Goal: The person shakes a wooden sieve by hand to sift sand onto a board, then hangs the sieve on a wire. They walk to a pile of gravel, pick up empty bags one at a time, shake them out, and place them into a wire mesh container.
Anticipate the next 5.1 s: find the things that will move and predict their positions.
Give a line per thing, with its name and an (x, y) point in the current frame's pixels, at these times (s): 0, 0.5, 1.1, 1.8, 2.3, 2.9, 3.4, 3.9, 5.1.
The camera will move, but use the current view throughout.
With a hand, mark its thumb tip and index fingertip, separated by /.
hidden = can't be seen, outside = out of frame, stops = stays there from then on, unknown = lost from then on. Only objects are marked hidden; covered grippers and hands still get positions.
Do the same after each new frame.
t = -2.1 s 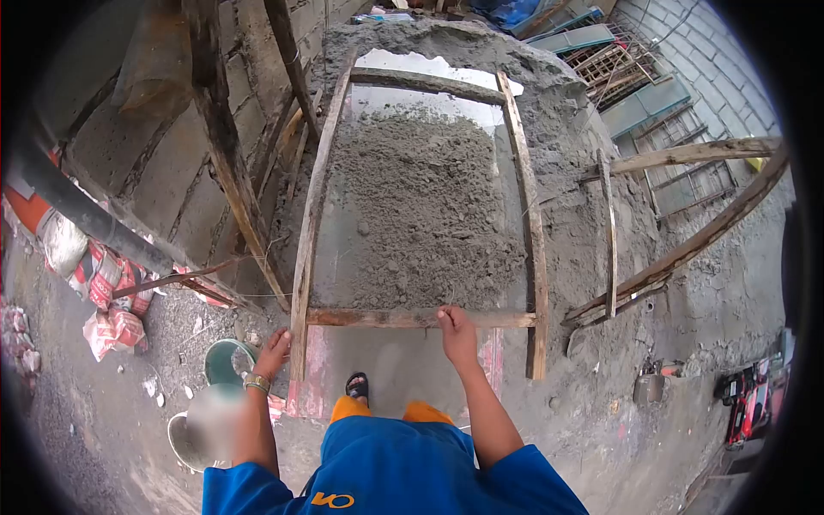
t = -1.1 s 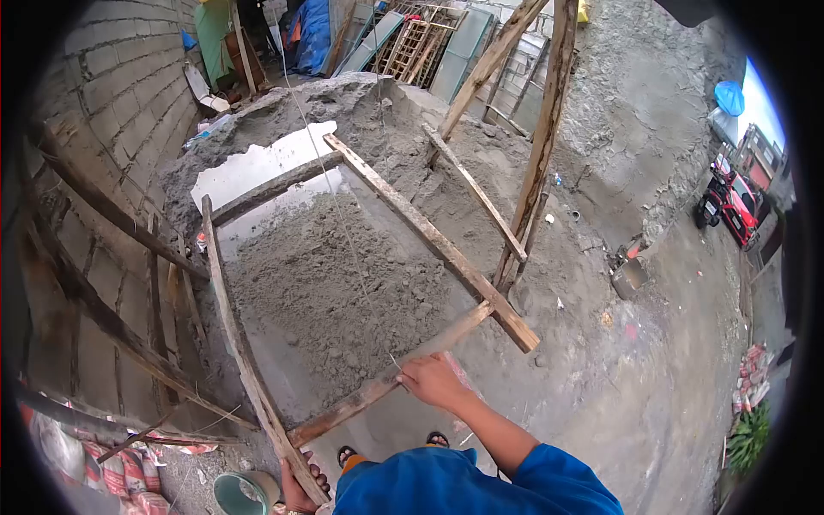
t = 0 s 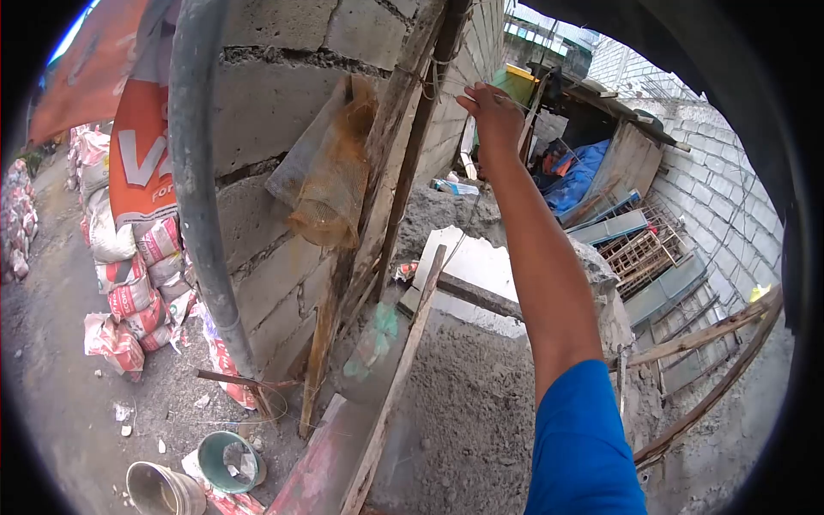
wooden-framed mesh sieve: (488, 418) (479, 409) (488, 428) (494, 441) (513, 414) (480, 435) (545, 402) (500, 412) (511, 453)
thin metal wire with hook: (530, 178) (467, 134) (467, 134) hidden hidden hidden hidden hidden hidden

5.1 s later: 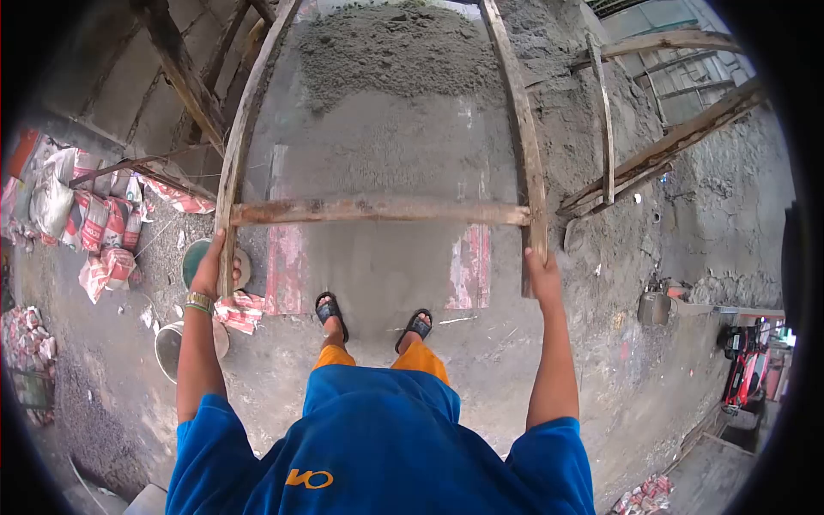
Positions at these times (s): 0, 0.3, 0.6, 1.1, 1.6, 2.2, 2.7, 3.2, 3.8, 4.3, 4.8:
wooden-framed mesh sieve: (386, 88) (388, 145) (404, 58) (387, 144) (389, 41) (395, 80) (396, 121) (401, 38) (395, 116) (401, 72) (398, 64)
left hand: (219, 226)/(237, 245) (226, 308)/(246, 321) (220, 142)/(230, 175) (235, 325)/(255, 336) (204, 125)/(214, 157) (236, 200)/(251, 227) (238, 275)/(258, 291) (215, 118)/(225, 151) (245, 279)/(263, 295) (232, 215)/(249, 240) (235, 201)/(253, 229)
right hand: (529, 248)/(538, 248) (497, 334)/(503, 331) (570, 194)/(578, 204) (498, 336)/(504, 334) (565, 156)/(576, 173) (524, 230)/(528, 241) (513, 293)/(517, 300) (558, 153)/(570, 170) (501, 291)/(506, 293) (532, 244)/(543, 251) (530, 224)/(534, 237)

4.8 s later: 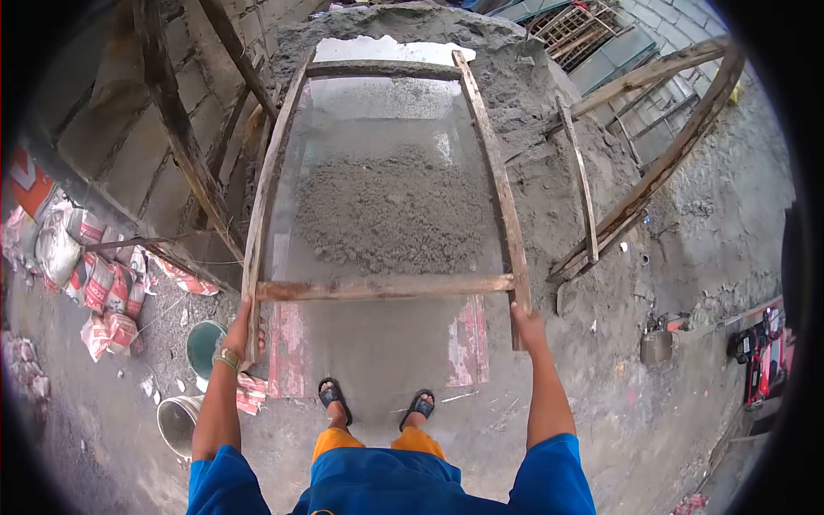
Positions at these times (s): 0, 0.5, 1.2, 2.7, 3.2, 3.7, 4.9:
wooden-framed mesh sieve: (385, 167) (381, 219) (383, 163) (385, 151) (382, 230) (381, 148) (379, 212)
left hand: (245, 294)/(261, 320) (250, 375)/(268, 389) (227, 273)/(240, 302) (241, 257)/(251, 286) (256, 396)/(273, 407) (225, 216)/(232, 248) (249, 364)/(265, 380)
right hand: (515, 302)/(522, 312) (499, 377)/(505, 380) (531, 288)/(545, 293) (526, 269)/(539, 280) (499, 391)/(504, 392) (547, 229)/(560, 248) (499, 372)/(505, 375)

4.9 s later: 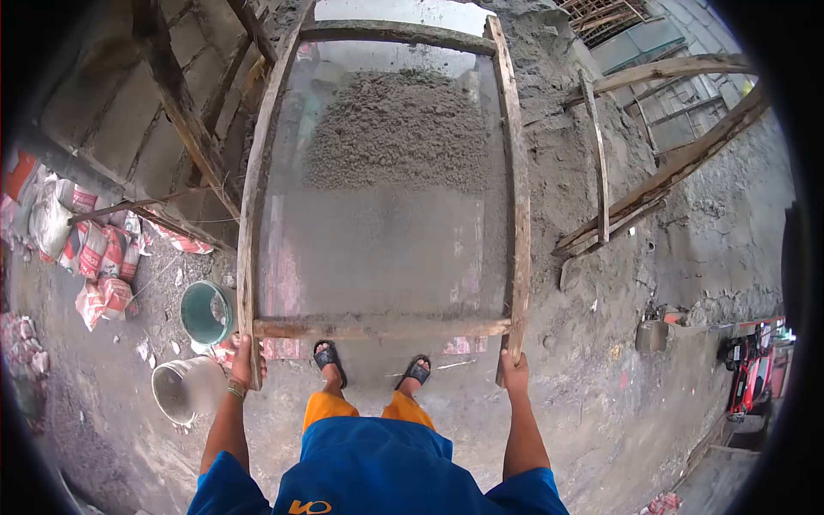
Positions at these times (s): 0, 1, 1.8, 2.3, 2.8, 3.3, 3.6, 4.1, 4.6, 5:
wooden-framed mesh sieve: (389, 170) (385, 199) (387, 169) (394, 110) (390, 194) (400, 83) (391, 154) (397, 114) (388, 173) (395, 130)
left hand: (243, 332)/(260, 349) (251, 377)/(268, 389) (242, 331)/(260, 346) (227, 202)/(237, 233) (251, 368)/(268, 379) (218, 169)/(227, 206) (242, 309)/(259, 327) (243, 239)/(254, 268) (249, 346)/(265, 359) (250, 273)/(264, 295)
right hand: (504, 349)/(509, 352) (499, 380)/(501, 380) (501, 345)/(506, 348) (555, 228)/(562, 246) (499, 374)/(503, 374) (570, 201)/(577, 226) (510, 330)/(517, 334) (528, 260)/(536, 272) (499, 356)/(505, 358) (514, 289)/(521, 301)

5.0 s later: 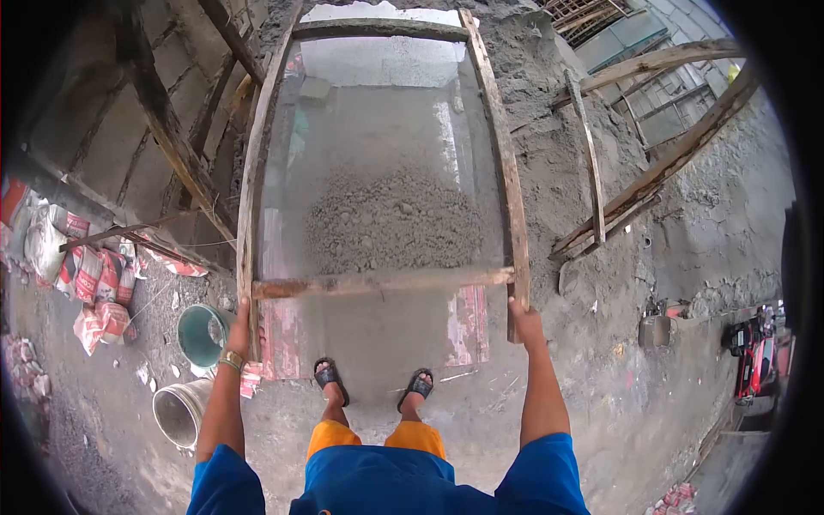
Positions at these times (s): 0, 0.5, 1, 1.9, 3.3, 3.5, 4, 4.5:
wooden-framed mesh sieve: (382, 144) (379, 177) (383, 121) (382, 159) (387, 150) (378, 213) (393, 154) (377, 225)
left hand: (243, 296)/(258, 318) (240, 346)/(258, 362) (235, 253)/(249, 279) (247, 311)/(264, 332) (225, 277)/(241, 301) (250, 393)/(268, 402) (211, 203)/(222, 235) (252, 412)/(270, 420)
right hand: (513, 298)/(520, 309) (506, 352)/(512, 355) (527, 260)/(540, 275) (509, 309)/(515, 321) (528, 292)/(538, 301) (497, 383)/(503, 386) (562, 212)/(571, 238) (499, 400)/(501, 401)

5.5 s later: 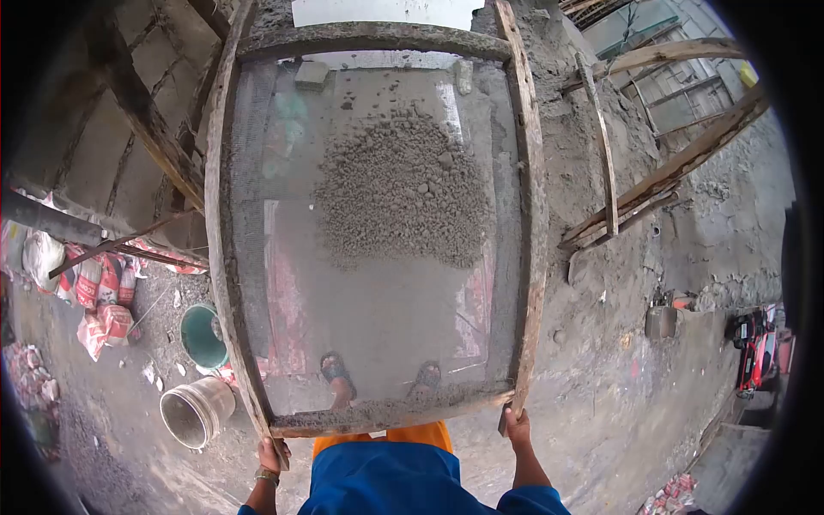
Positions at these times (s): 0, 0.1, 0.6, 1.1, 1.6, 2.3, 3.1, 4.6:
wooden-framed mesh sieve: (379, 219) (376, 215) (391, 87) (383, 207) (396, 95) (383, 131) (381, 202) (384, 115)
left hand: (263, 433)/(280, 436) (264, 429)/(280, 431) (191, 228)/(208, 264) (261, 412)/(278, 416) (200, 217)/(214, 255) (236, 300)/(255, 323) (261, 408)/(278, 415) (203, 244)/(219, 275)
right hand: (507, 404)/(509, 402) (506, 399)/(508, 396) (580, 239)/(583, 250) (506, 391)/(511, 387) (582, 232)/(585, 247) (533, 292)/(540, 302) (505, 387)/(506, 385) (569, 252)/(579, 264)

